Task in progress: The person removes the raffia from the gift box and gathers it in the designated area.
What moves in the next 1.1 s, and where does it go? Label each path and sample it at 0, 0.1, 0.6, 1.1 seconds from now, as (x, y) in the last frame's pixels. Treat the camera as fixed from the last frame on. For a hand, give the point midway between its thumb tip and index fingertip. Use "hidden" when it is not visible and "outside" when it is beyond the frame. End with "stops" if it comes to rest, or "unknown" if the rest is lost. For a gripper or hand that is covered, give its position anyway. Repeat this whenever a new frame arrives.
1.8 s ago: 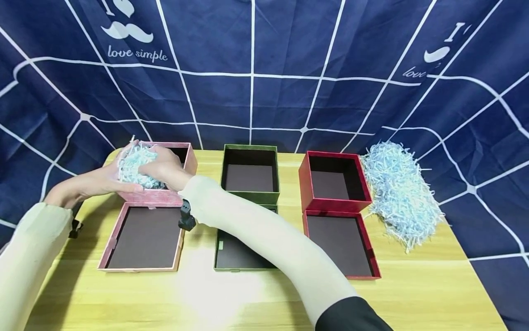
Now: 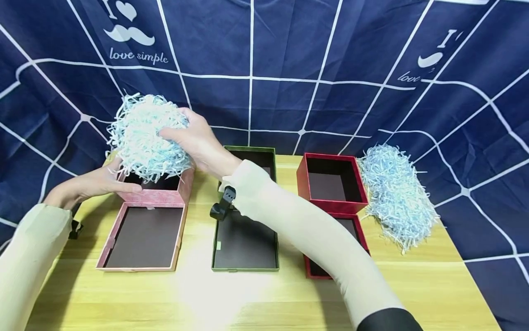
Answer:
bunch of light blue raffia: (150, 137) (152, 133) (178, 127) (217, 134)
right hand: (167, 123) (171, 120) (198, 113) (236, 119)

